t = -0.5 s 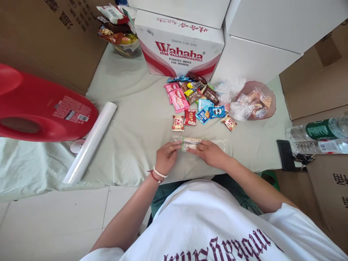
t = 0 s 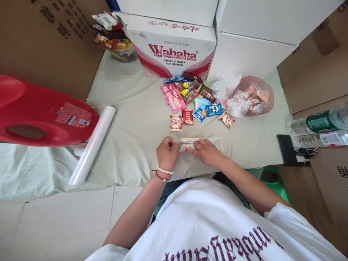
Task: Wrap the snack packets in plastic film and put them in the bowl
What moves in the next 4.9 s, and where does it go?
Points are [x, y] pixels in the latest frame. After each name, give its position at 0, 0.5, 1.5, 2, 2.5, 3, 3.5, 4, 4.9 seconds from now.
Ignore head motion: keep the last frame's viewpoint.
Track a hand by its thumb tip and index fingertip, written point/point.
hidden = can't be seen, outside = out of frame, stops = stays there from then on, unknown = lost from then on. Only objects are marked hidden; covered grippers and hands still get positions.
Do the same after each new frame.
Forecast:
green and cream snack packet in clear plastic film: [191, 144] [193, 144] [194, 143] [194, 143] [194, 145] [193, 145] [192, 143] [193, 141] [226, 105]
left hand: [178, 142]/[176, 145] [195, 154]/[195, 144] [194, 155]/[196, 143] [194, 156]/[197, 144] [194, 156]/[197, 144] [194, 157]/[198, 146] [188, 165]/[196, 163] [171, 160]/[176, 159] [176, 158]/[179, 157]
right hand: [196, 153]/[186, 151] [209, 140]/[205, 137] [220, 127]/[217, 131] [212, 145]/[212, 137] [215, 144]/[218, 150] [202, 142]/[203, 143] [182, 146]/[187, 141] [182, 147]/[183, 140] unknown

